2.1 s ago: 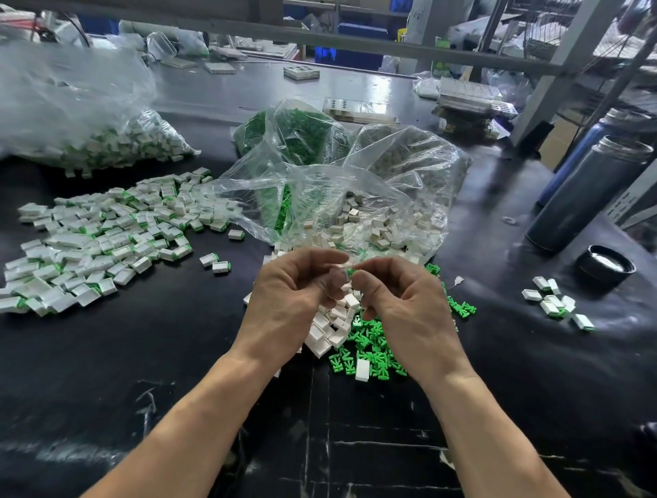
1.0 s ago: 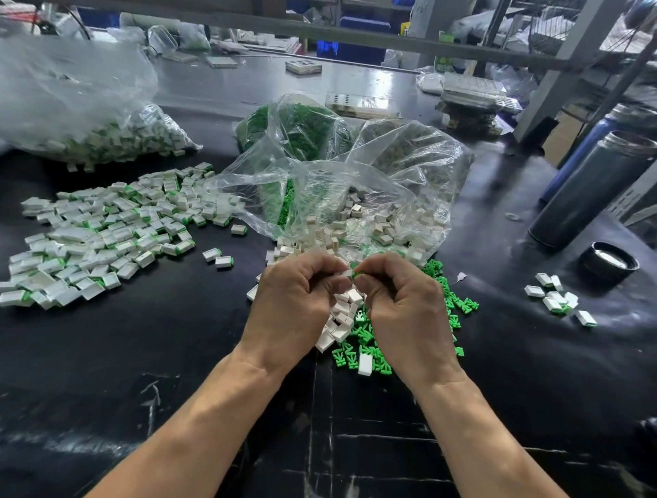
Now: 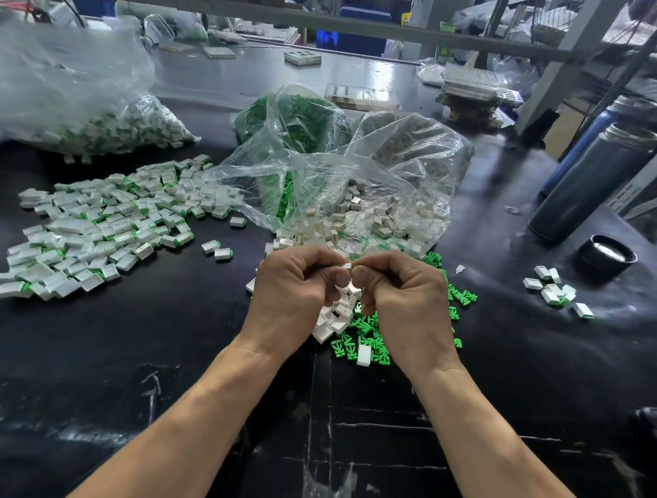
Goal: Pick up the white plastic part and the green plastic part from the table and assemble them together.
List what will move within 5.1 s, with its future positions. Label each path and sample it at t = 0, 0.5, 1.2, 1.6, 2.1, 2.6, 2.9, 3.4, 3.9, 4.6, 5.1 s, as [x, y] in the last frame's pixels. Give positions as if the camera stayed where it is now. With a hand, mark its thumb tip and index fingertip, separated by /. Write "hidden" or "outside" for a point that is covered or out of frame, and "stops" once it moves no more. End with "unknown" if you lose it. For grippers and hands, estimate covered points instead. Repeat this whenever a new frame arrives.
white plastic housing: [345, 266] [344, 252] [371, 265] [371, 267] [373, 266] [374, 268] [371, 264] [374, 267] [372, 263] [352, 253] [350, 253]
green plastic clip: [353, 257] [354, 253] [382, 265] [380, 267] [384, 266] [381, 268] [376, 263] [380, 267] [371, 261] [359, 253] [355, 251]
left hand: [336, 277]/[350, 271] [344, 257]/[346, 256] [373, 270]/[376, 265] [374, 272]/[379, 265] [375, 269]/[377, 265] [377, 274]/[377, 270] [375, 270]/[376, 267] [377, 274]/[375, 269] [375, 269]/[374, 265] [358, 256]/[353, 250] [348, 258]/[350, 248]
right hand: [352, 275]/[351, 273] [374, 246]/[356, 259] [395, 237]/[357, 289] [390, 241]/[355, 290] [392, 237]/[354, 275] [395, 245]/[354, 273] [391, 242]/[347, 268] [390, 244]/[349, 264] [383, 248]/[342, 263] [378, 239]/[361, 263] [357, 253]/[357, 257]

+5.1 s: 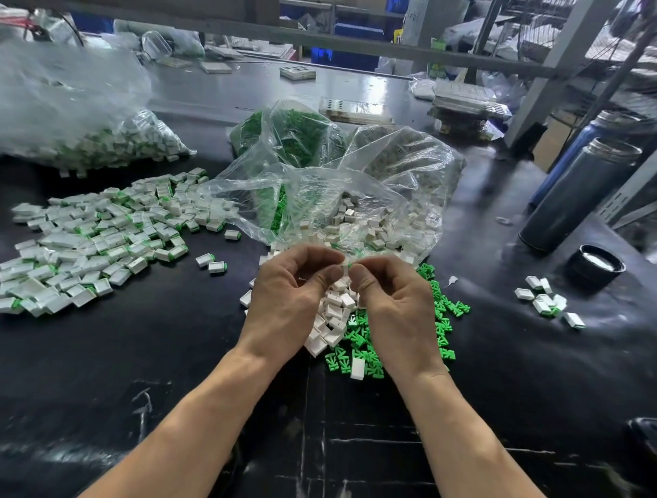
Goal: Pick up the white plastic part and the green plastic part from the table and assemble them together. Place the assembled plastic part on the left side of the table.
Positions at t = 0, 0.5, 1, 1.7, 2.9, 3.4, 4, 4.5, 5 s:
white plastic housing: [343, 266] [339, 265] [345, 264] [333, 269] [239, 266] stops
green plastic clip: [348, 264] [348, 262] hidden hidden hidden hidden hidden [245, 264] [245, 264]
white plastic housing: hidden hidden hidden hidden hidden hidden hidden [323, 254] [341, 269]
left hand: [341, 271]/[343, 261] [339, 272]/[340, 255] [338, 273]/[339, 246] [330, 278]/[336, 254] [240, 262]/[232, 255] [294, 258]/[288, 252] [322, 284]/[321, 259] [333, 258]/[326, 241] [340, 285]/[347, 259]
right hand: [350, 266]/[349, 270] [350, 263]/[347, 273] [349, 270]/[351, 284] [360, 269]/[362, 283] [367, 271]/[363, 288] [387, 272]/[385, 281] [369, 300]/[377, 297] [374, 282]/[383, 287] [365, 263]/[366, 256]

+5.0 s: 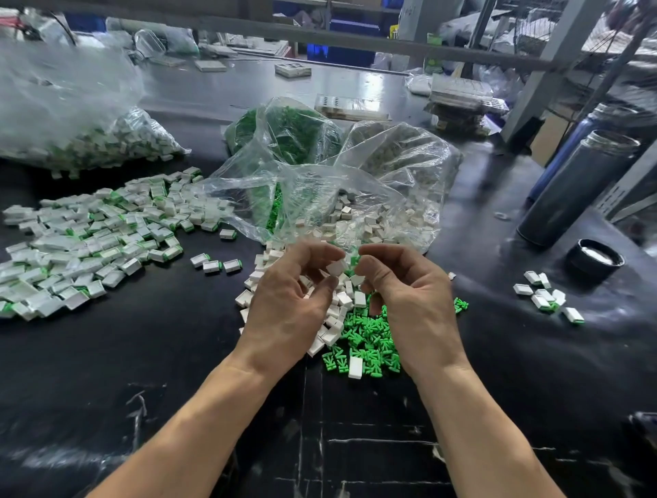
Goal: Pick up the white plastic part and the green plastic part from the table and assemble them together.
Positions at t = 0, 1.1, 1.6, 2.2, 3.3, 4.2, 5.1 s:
white plastic housing: [337, 267] [336, 270] [333, 269] [334, 270] [333, 280] [340, 271] [335, 271]
green plastic clip: [354, 260] [347, 270] [340, 269] [341, 270] [338, 277] [347, 267] [342, 270]
left hand: [336, 283]/[343, 257] [344, 277]/[349, 262] [339, 277]/[337, 262] [339, 277]/[335, 271] [324, 291]/[334, 282] [340, 281]/[342, 273] [335, 279]/[336, 276]
right hand: [361, 261]/[362, 253] [352, 267]/[353, 260] [346, 273]/[347, 266] [346, 275]/[347, 272] [341, 286]/[338, 285] [350, 275]/[346, 275] [347, 274]/[346, 277]

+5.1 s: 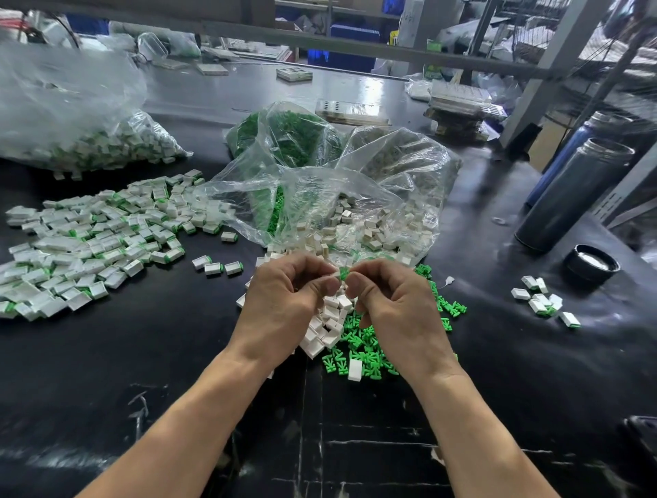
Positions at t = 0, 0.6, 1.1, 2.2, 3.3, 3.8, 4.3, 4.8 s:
white plastic housing: [336, 274] [337, 274] [337, 266] [335, 276] [355, 279] stops
green plastic clip: [343, 273] [345, 271] [346, 268] [343, 275] [363, 279] [365, 281] [364, 278] [365, 276]
left hand: [336, 282]/[337, 279] [335, 282]/[339, 279] [333, 274]/[339, 263] [332, 284]/[341, 280] [359, 284]/[361, 284] [366, 290]/[365, 286] [367, 285]/[365, 283] [366, 283]/[367, 283]
right hand: [347, 278]/[346, 280] [349, 276]/[346, 280] [350, 274]/[348, 267] [347, 282]/[345, 280] [370, 247]/[334, 298] [376, 264]/[334, 289] [373, 270]/[335, 281] [376, 266]/[337, 282]

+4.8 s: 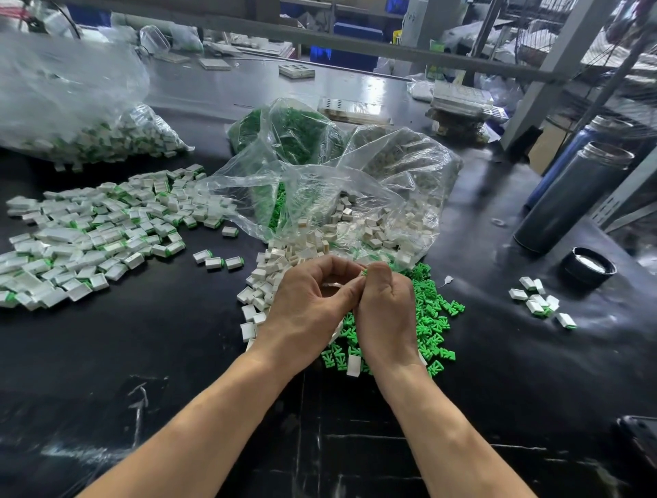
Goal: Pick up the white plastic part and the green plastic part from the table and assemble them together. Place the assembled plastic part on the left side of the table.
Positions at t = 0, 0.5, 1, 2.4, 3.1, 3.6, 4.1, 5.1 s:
white plastic housing: [361, 274] [361, 274] [346, 264] hidden [230, 259] stops
green plastic clip: [365, 272] [365, 272] [352, 264] hidden [239, 257] stops
left hand: [367, 280]/[368, 279] [367, 280]/[368, 279] [351, 268]/[350, 264] [237, 252]/[229, 240] [339, 299]/[342, 284] [340, 291]/[336, 284] [343, 273]/[338, 267] [345, 281]/[346, 273]
right hand: [376, 263]/[337, 279] [377, 261]/[334, 275] [364, 253]/[356, 263] [375, 274]/[372, 279] [359, 318]/[370, 314] [357, 323]/[367, 318] [361, 280]/[370, 284] [358, 271]/[361, 257]

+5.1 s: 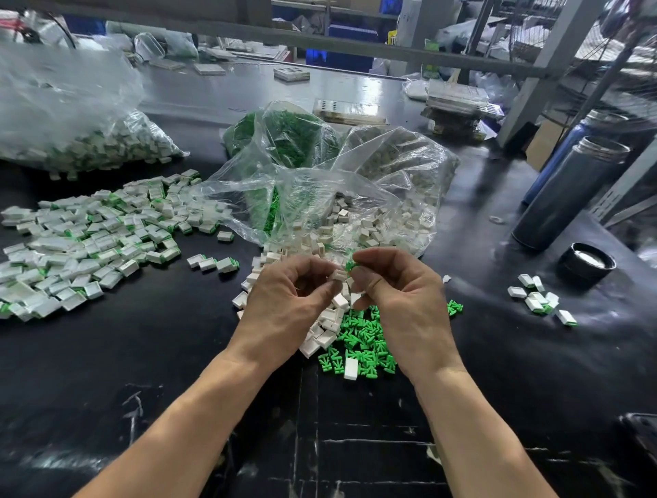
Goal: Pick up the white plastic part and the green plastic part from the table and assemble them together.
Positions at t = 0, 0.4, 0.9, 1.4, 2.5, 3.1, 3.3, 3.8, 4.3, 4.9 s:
white plastic housing: [339, 274] [336, 274] [335, 273] [332, 279] [329, 283] [331, 280] [332, 273] [349, 276] [358, 282] [359, 279]
green plastic clip: [349, 265] [346, 273] [343, 272] [339, 277] [335, 281] [337, 277] [340, 271] [357, 277] [366, 282] hidden
left hand: [341, 284]/[341, 275] [340, 281]/[341, 272] [340, 280]/[340, 269] [335, 287]/[335, 280] [326, 292]/[332, 285] [327, 289]/[335, 285] [333, 281]/[338, 275] [352, 282]/[351, 279] [364, 287]/[361, 283] [362, 285]/[361, 281]
right hand: [353, 273]/[356, 259] [349, 275]/[349, 263] [345, 277]/[347, 269] [342, 282]/[340, 280] [340, 289]/[335, 285] [342, 290]/[336, 287] [349, 280]/[338, 270] [369, 250]/[328, 302] [367, 264]/[336, 295] [366, 268]/[326, 273]

